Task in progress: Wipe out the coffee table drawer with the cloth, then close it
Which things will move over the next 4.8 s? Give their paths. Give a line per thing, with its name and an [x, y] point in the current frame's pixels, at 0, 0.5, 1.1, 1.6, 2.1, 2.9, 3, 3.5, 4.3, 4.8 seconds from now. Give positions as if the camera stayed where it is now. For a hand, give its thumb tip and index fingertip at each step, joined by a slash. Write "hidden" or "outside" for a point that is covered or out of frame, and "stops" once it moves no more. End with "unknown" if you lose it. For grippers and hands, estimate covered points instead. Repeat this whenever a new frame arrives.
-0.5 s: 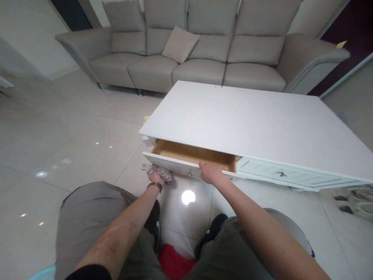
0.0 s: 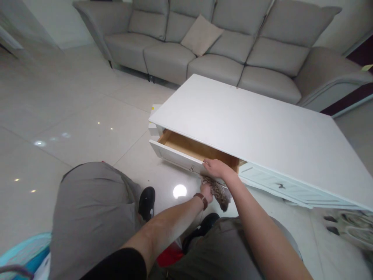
purple and cream patterned cloth: hidden hidden [187, 142] [203, 141] [204, 133] [205, 124] stops
white wooden drawer: [194, 163] [194, 163] [194, 163] [194, 163] [194, 163] [196, 151] [196, 150] [196, 148] [196, 147] [197, 151]
right hand: [204, 163]/[204, 165] [206, 163]/[207, 164] [207, 163]/[205, 157] [231, 137]/[221, 137] [231, 142]/[230, 138] [220, 161]/[223, 141] [220, 158]/[224, 141] [219, 155]/[224, 140] [221, 152]/[222, 152] [222, 159]/[222, 164]

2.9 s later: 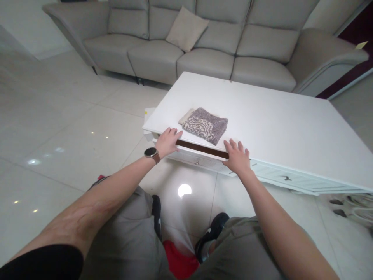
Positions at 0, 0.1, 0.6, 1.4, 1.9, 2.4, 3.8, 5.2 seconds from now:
left hand: [178, 150]/[182, 133] [179, 147]/[182, 133] [180, 146]/[183, 131] [180, 141]/[182, 137] [175, 147]/[174, 148] [176, 150]/[175, 147] [177, 151]/[177, 145] [179, 154]/[180, 151]
right hand: [224, 161]/[224, 141] [223, 158]/[225, 140] [221, 155]/[225, 140] [223, 153]/[225, 152] [225, 159]/[225, 164] [223, 158]/[221, 161] [217, 162]/[217, 165] [214, 166]/[212, 163]

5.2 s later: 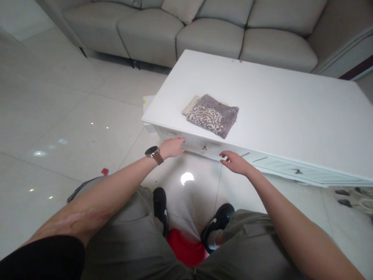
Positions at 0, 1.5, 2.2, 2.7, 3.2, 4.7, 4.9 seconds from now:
left hand: [183, 149]/[184, 144] [217, 191]/[221, 174] [208, 187]/[220, 175] [209, 190]/[213, 181] [206, 196]/[207, 192] [204, 199]/[210, 190] [204, 198]/[207, 192]
right hand: [221, 160]/[219, 157] [206, 176]/[206, 178] [202, 174]/[206, 181] [201, 176]/[206, 184] [199, 182]/[206, 191] [196, 183]/[201, 192] [195, 183]/[201, 192]

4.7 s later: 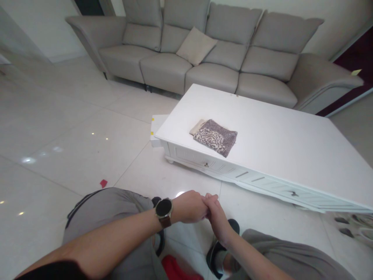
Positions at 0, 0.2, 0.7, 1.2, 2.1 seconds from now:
left hand: [208, 213]/[214, 205] [208, 213]/[211, 207] [206, 212]/[204, 211] [207, 211]/[206, 209] [207, 212]/[201, 214]

